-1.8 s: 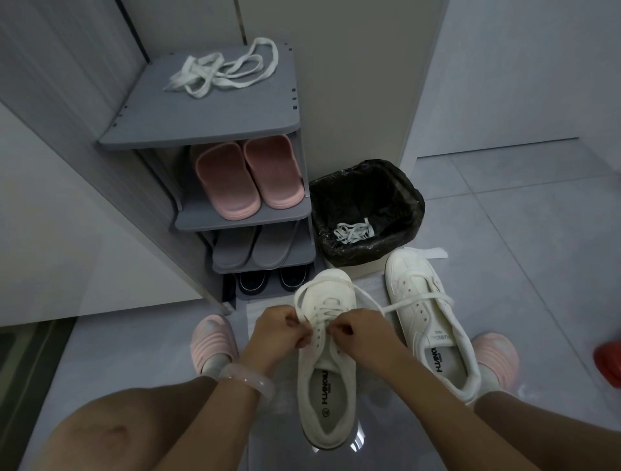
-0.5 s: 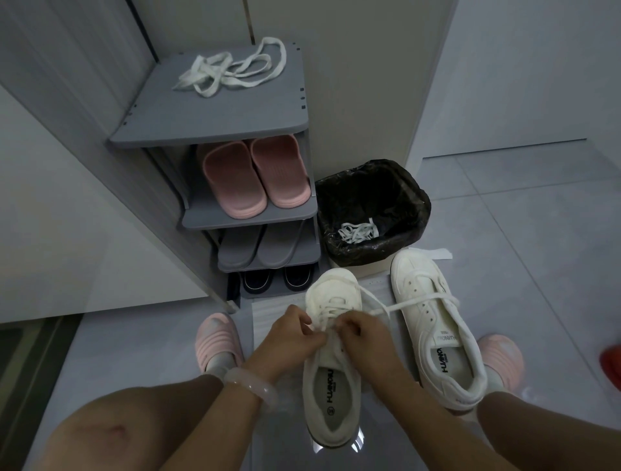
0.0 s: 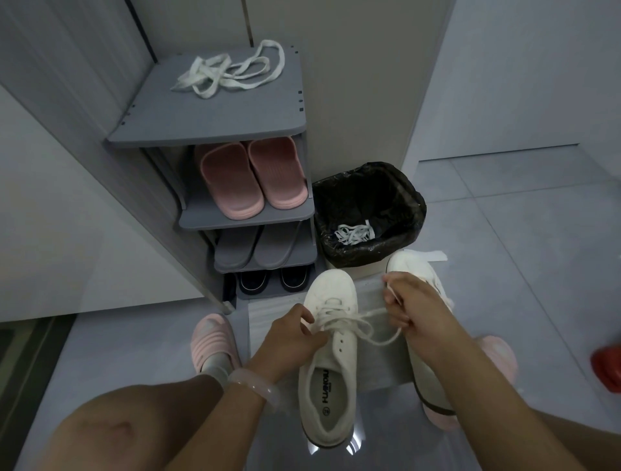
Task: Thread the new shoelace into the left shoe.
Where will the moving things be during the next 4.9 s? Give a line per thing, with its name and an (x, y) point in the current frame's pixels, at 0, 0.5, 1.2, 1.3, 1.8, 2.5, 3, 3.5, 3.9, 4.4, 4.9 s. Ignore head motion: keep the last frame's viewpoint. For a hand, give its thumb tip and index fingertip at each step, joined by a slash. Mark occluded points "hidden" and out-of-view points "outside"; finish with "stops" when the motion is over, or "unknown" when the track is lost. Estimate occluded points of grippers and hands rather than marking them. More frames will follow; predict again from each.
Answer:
white flat shoelace: (347, 319) (348, 319) (332, 313) (333, 313) (353, 318) (354, 304) (331, 325) (330, 318) (333, 316) (335, 318) (332, 310)
left hand: (324, 331)/(316, 321) (324, 324)/(320, 322) (323, 340)/(308, 302) (320, 341)/(301, 293) (336, 336)/(339, 305) (313, 264)/(336, 281) (269, 308)/(266, 325) (316, 326)/(317, 329) (323, 336)/(336, 334) (319, 334)/(341, 316) (337, 324)/(341, 327)
right hand: (392, 282)/(384, 278) (419, 264)/(402, 264) (349, 320)/(354, 318) (363, 312)/(368, 311) (398, 285)/(394, 288) (438, 256)/(426, 261) (380, 312)/(372, 312) (341, 331)/(338, 325) (337, 362)/(344, 361) (351, 342)/(348, 342) (335, 342)/(329, 308)

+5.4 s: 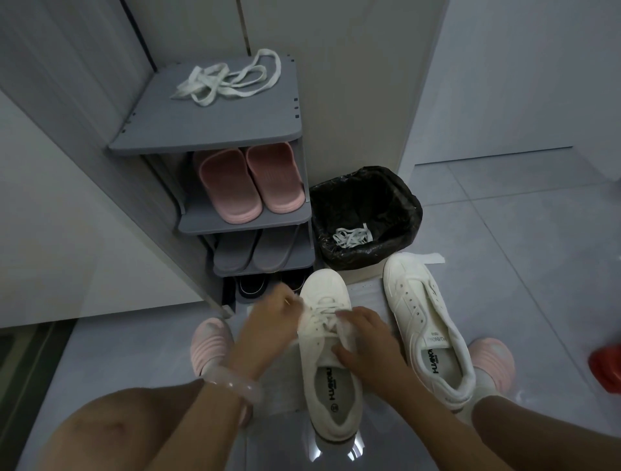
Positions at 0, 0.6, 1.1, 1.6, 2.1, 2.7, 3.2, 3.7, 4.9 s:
white flat shoelace: (320, 317) (314, 308) (325, 320) (330, 323) (331, 324) (329, 316) (330, 315) (369, 320) (347, 309)
left hand: (297, 296)/(299, 307) (273, 251)/(278, 269) (323, 326)/(309, 327) (330, 333)/(322, 333) (333, 338)/(321, 332) (328, 329)/(313, 338) (332, 319)/(324, 338) (309, 328)/(316, 293) (300, 329)/(299, 339)
right hand: (329, 347)/(331, 310) (327, 348)/(325, 321) (331, 343)/(335, 311) (349, 323)/(336, 322) (350, 329)/(352, 340) (342, 315)/(336, 300) (332, 347)/(323, 313) (484, 228)/(465, 235) (391, 254)/(385, 247)

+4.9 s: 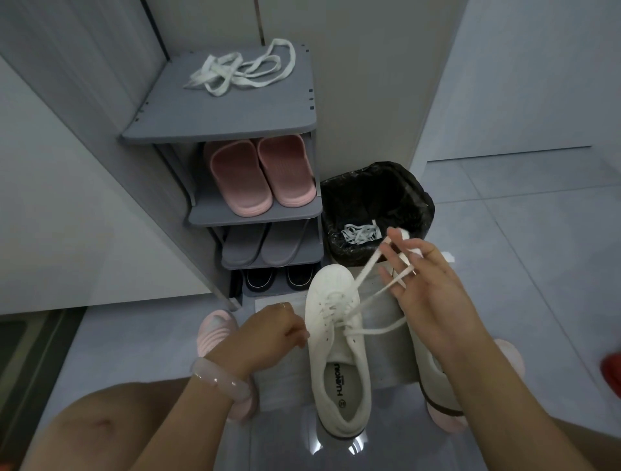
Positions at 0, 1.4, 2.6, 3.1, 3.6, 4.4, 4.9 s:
white flat shoelace: (359, 306) (351, 307) (344, 301) (349, 300) (344, 301) stops
left hand: (310, 324)/(307, 334) (335, 299)/(339, 296) (320, 320)/(317, 329) (326, 330)/(312, 335) (330, 333)/(326, 329) (317, 326)/(317, 328) (312, 316)/(315, 321)
right hand: (405, 251)/(400, 244) (368, 284)/(358, 292) (349, 320)/(335, 317) (334, 328)/(332, 319) (328, 331)/(328, 322) (329, 328)/(323, 323) (330, 326)/(325, 321)

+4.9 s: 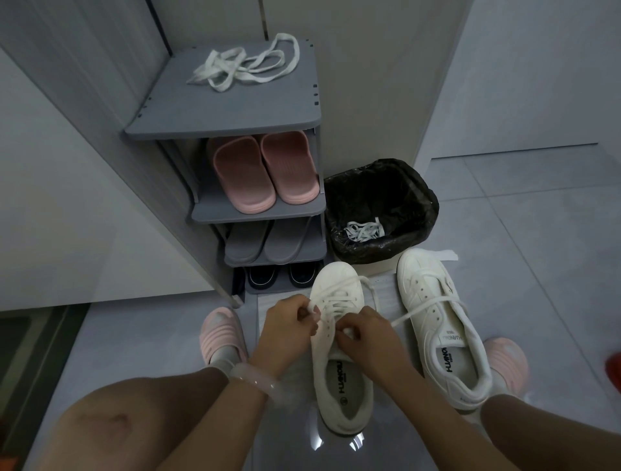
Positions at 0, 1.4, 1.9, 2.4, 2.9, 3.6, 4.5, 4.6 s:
white flat shoelace: (343, 300) (343, 300) (345, 301) (344, 304) (355, 315) (347, 311) (351, 312) (355, 312)
left hand: (315, 314)/(318, 319) (323, 323)/(324, 319) (327, 321)/(328, 323) (340, 328)/(326, 305) (329, 327)/(321, 309) (338, 321)/(337, 277) (329, 333)/(320, 313) (330, 332)/(321, 310)
right hand: (333, 324)/(329, 319) (334, 318)/(335, 320) (331, 325)/(331, 332) (344, 325)/(340, 328) (479, 247)/(481, 245) (365, 313)/(363, 306) (379, 299)/(369, 305) (418, 278)/(405, 280)

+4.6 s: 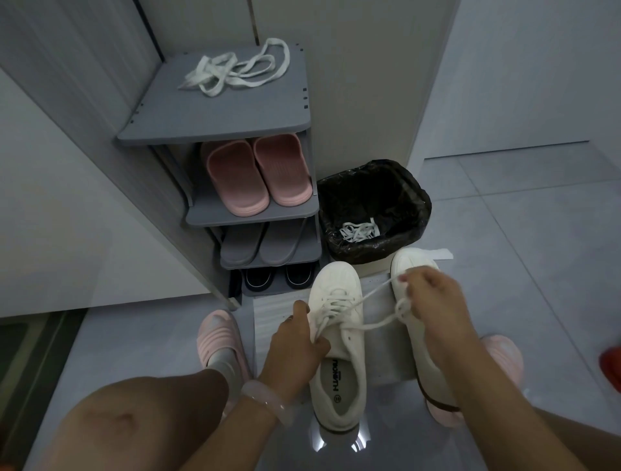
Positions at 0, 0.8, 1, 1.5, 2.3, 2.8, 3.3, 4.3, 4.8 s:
white flat shoelace: (347, 312) (352, 314) (352, 313) (351, 313) (351, 312) (357, 313) (376, 318) (340, 321) (338, 318)
left hand: (324, 332)/(315, 310) (334, 320)/(327, 321) (325, 314)/(328, 313) (322, 308)/(324, 303) (340, 320)/(327, 324) (324, 326)/(322, 324) (348, 333)/(356, 331) (273, 282)/(271, 298) (309, 324)/(313, 315)
right hand: (409, 277)/(396, 279) (408, 286)/(392, 295) (409, 284)/(394, 292) (406, 286)/(391, 293) (401, 275)/(390, 284) (446, 250)/(440, 232) (436, 244)/(421, 239) (425, 286)/(430, 244) (375, 313)/(365, 312)

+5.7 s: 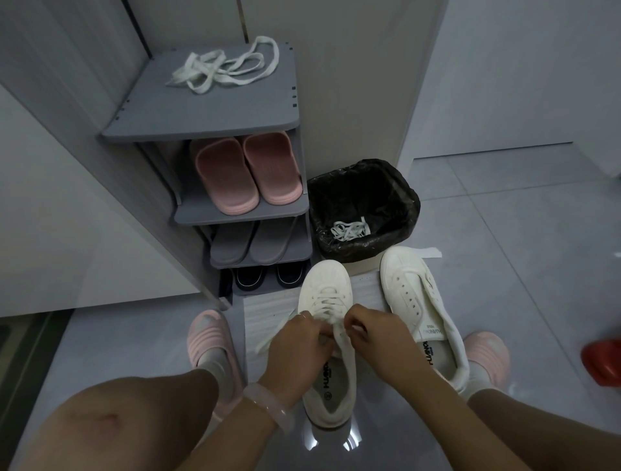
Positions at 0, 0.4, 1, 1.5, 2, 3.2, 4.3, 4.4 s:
left hand: (328, 329)/(345, 326) (331, 321)/(339, 319) (340, 328)/(334, 334) (322, 313)/(333, 321) (310, 314)/(293, 312) (329, 329)/(311, 343) (317, 325)/(300, 339) (317, 325)/(300, 339)
right hand: (348, 324)/(347, 325) (340, 327)/(346, 333) (341, 326)/(341, 336) (334, 337)/(331, 318) (351, 313)/(351, 322) (341, 327)/(347, 326) (351, 327)/(353, 322) (352, 328)/(355, 329)

